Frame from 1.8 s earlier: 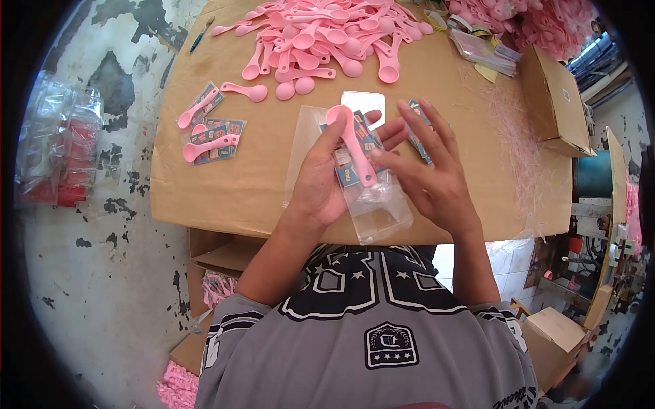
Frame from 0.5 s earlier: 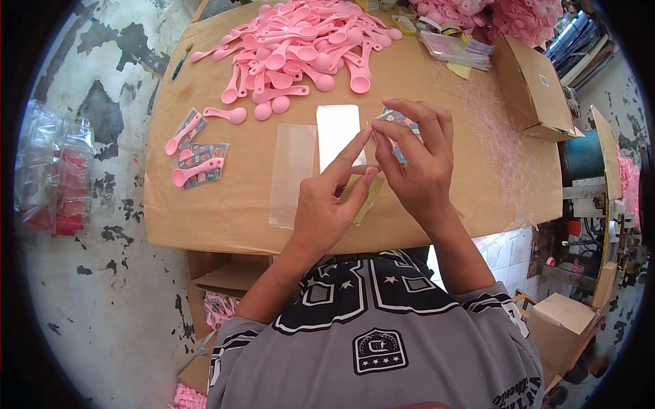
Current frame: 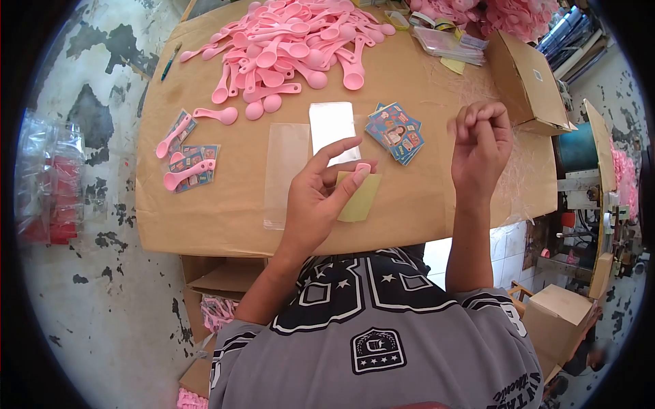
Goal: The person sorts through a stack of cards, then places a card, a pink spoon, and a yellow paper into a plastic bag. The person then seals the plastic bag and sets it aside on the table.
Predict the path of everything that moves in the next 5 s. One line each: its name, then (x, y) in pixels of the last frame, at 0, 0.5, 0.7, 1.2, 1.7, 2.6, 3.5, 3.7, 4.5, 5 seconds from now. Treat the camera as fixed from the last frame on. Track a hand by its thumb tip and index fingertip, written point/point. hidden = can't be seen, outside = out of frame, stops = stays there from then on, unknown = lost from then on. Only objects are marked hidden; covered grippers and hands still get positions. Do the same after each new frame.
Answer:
pink plastic spoon: (362, 169) (355, 165) (353, 165) (357, 177) (287, 156) (191, 142) stops
blue picture card with yellow back: (357, 196) (351, 190) (348, 191) (354, 200) (296, 178) (196, 144) stops
clear plastic bag: (357, 188) (352, 186) (351, 187) (358, 198) (288, 158) (194, 143) stops
clear plastic bag: (287, 169) (287, 169) (287, 169) (287, 169) (287, 169) (259, 164) (297, 136) (327, 133) (339, 140) (332, 166)
blue picture card with yellow back: (393, 130) (393, 130) (393, 130) (393, 130) (393, 130) (412, 122) (367, 173) (373, 159) (353, 150) (345, 178)
left hand: (364, 173)/(359, 142) (341, 168)/(344, 146) (340, 168)/(345, 148) (337, 184)/(340, 176) (273, 176)/(277, 155) (262, 170)/(245, 152) (304, 143)/(270, 121) (326, 143)/(293, 121) (354, 159)/(321, 127) (321, 142)/(322, 107)
right hand: (476, 113)/(479, 111) (369, 161)/(363, 153) (377, 164)/(370, 158) (389, 181)/(383, 181) (397, 155)/(401, 140) (431, 125)/(435, 128) (384, 178)/(385, 168) (388, 171)/(390, 162) (374, 160)/(374, 152) (357, 180)/(360, 179)

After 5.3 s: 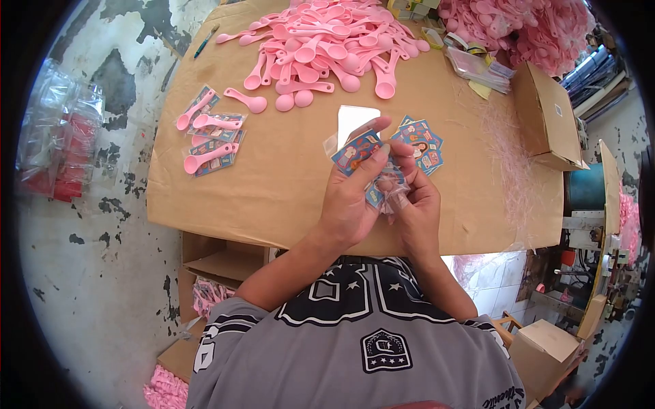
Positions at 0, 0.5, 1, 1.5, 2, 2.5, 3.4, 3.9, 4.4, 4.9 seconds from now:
clear plastic bag: (366, 169) (287, 163) (276, 179) (279, 150) (299, 154) (317, 162) (375, 170) (360, 183) (381, 189) (372, 185)
blue picture card with yellow back: (368, 167) (284, 161) (266, 176) (269, 147) (284, 146) (314, 157) (373, 173) (359, 192) (378, 206) (372, 189)
pink plastic spoon: (387, 80) (387, 80) (399, 74) (453, 98) (333, 167) (307, 152) (395, 148) (388, 153) (381, 158) (375, 162)
left hand: (376, 150)/(377, 116) (263, 133)/(272, 119) (239, 157)/(251, 145) (236, 128)/(251, 116) (258, 128)/(278, 106) (282, 131)/(312, 117) (331, 129)/(355, 117) (365, 173)/(360, 126) (381, 196)/(383, 139) (373, 171)/(377, 151)
right hand: (384, 184)/(393, 184) (433, 130)/(434, 118) (414, 73)/(406, 64) (460, 128)/(459, 119) (368, 195)/(359, 174) (342, 179)/(361, 151) (393, 174)/(396, 137) (394, 148)/(401, 125) (402, 142)/(405, 131) (475, 155)/(471, 143)

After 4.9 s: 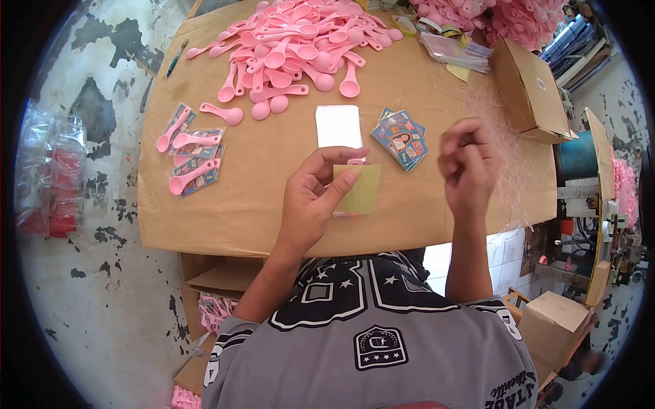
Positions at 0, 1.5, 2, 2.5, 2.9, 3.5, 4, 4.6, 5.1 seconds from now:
clear plastic bag: (356, 186) (227, 144) (173, 139) stops
blue picture card with yellow back: (356, 189) hidden (173, 141) stops
pink plastic spoon: (356, 162) (224, 144) (168, 137) stops
clear plastic bag: hidden hidden hidden (343, 160) (324, 152) (318, 162) (272, 168) (292, 200) (253, 160)
blue picture card with yellow back: (400, 138) (400, 138) (400, 138) (408, 133) (444, 122) (373, 147) (337, 168) (321, 188) (330, 185)
left hand: (355, 171)/(357, 150) (219, 162)/(209, 145) (207, 167)/(201, 141) (322, 164)/(301, 165) (294, 149)/(291, 153) (316, 173)/(305, 178) (262, 167)/(269, 159) (275, 182)/(278, 178) (253, 166)/(251, 151)
right hand: (459, 142)/(454, 131) (423, 163)/(428, 150) (417, 147)/(429, 130) (419, 143)/(427, 143) (455, 133)/(451, 132) (388, 154)/(385, 160) (356, 172)/(362, 174) (338, 189)/(347, 190) (353, 185)/(349, 185)

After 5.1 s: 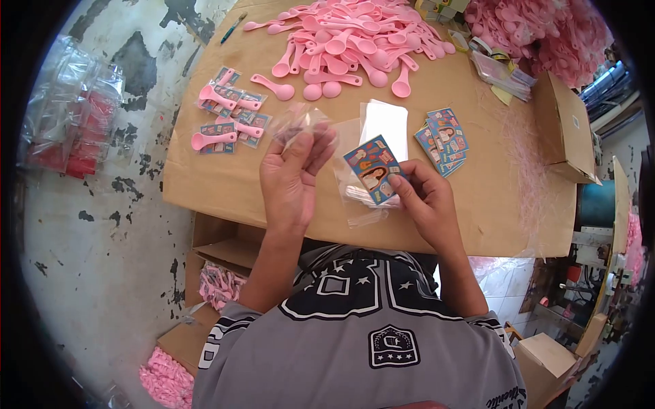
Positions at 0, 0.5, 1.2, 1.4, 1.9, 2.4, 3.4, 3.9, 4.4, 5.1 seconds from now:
clear plastic bag: (304, 133) (356, 141) (356, 139) (357, 140) (381, 153) (385, 158) (399, 176) (394, 174) (384, 180) (308, 148)
blue picture card with yellow back: (376, 170) (386, 174) (398, 168) (399, 168) (395, 159) (393, 159) (402, 176) (384, 166) (375, 170) (300, 143)
left hand: (303, 138)/(302, 124) (363, 145)/(365, 129) (366, 140)/(369, 125) (370, 145)/(376, 129) (385, 150)/(389, 136) (400, 167)/(401, 151) (399, 164)/(400, 128) (404, 174)/(403, 137) (372, 151)/(366, 108) (284, 118)/(299, 105)
right hand: (394, 177)/(390, 177) (405, 182)/(398, 175) (418, 180)/(416, 172) (416, 175)/(415, 169) (418, 170)/(415, 164) (420, 164)/(420, 161) (414, 176)/(415, 174) (412, 174)/(412, 172) (396, 182)/(403, 184) (418, 101)/(418, 96)

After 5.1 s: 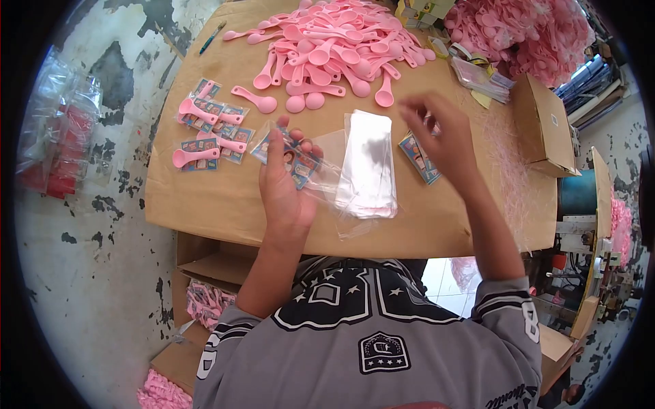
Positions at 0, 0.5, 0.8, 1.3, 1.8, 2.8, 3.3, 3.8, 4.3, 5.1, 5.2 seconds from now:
clear plastic bag: (297, 164) (305, 172) (295, 158) (300, 156) (352, 169) (390, 169) (390, 191) (397, 195) (375, 183) (394, 201) (395, 202)
blue picture card with yellow back: (288, 158) (296, 166) (282, 151) (285, 148) (339, 157) (387, 182) (385, 206) (389, 209) (372, 190) (392, 207) (393, 208)
pink plastic spoon: hidden (404, 64) (440, 100) (361, 179) (337, 155) (397, 150) (396, 176) (402, 188) (376, 161) (391, 179) (392, 181)
left hand: (271, 133)/(285, 119) (289, 140)/(304, 126) (261, 127)/(276, 111) (257, 130)/(275, 107) (325, 139)/(345, 121) (368, 158)/(371, 127) (411, 180)/(406, 135) (409, 194)/(408, 143) (386, 165)/(387, 146) (379, 176)/(386, 173) (377, 178)/(385, 176)
right hand: (406, 112)/(405, 107) (414, 66)/(416, 63) (467, 105)/(463, 102) (400, 185)/(394, 181) (380, 194)/(392, 172) (401, 176)/(411, 133) (439, 159)/(449, 140) (434, 144)/(441, 134) (436, 164)/(429, 152) (428, 175)/(418, 178) (428, 181)/(420, 182)

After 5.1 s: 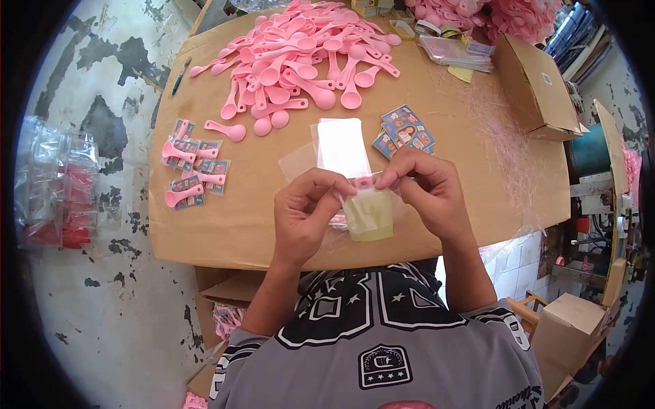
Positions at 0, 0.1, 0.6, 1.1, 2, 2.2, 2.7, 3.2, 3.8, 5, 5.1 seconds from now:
clear plastic bag: (368, 209) (368, 210) (357, 188) (207, 146) stops
blue picture card with yellow back: (368, 215) (369, 216) (356, 195) (211, 150) stops
pink plastic spoon: (363, 185) (363, 188) (361, 183) (205, 145) stops
clear plastic bag: (305, 169) (305, 169) (305, 169) (305, 169) (330, 197) (336, 187) (282, 148) (300, 154) (307, 161) (267, 189) (269, 193)
blue picture card with yellow back: (406, 130) (406, 130) (406, 130) (406, 130) (300, 164) (292, 144) (373, 169) (348, 183) (329, 171) (258, 188) (261, 191)
left hand: (338, 190)/(345, 185) (334, 193)/(340, 190) (334, 210)/(341, 183) (274, 178)/(259, 173) (319, 185)/(297, 155) (337, 194)/(329, 169) (294, 150)/(300, 140) (311, 158)/(318, 146) (329, 170)/(326, 143) (233, 168)/(247, 152) (236, 171)/(251, 155)
right hand: (392, 177)/(381, 183) (390, 185)/(382, 188) (389, 183)/(391, 148) (429, 150)/(443, 135) (328, 170)/(329, 173) (324, 154)/(326, 157) (399, 178)/(394, 175) (373, 187)/(368, 184) (351, 171)/(350, 168) (392, 66)/(390, 56) (392, 67)/(390, 58)

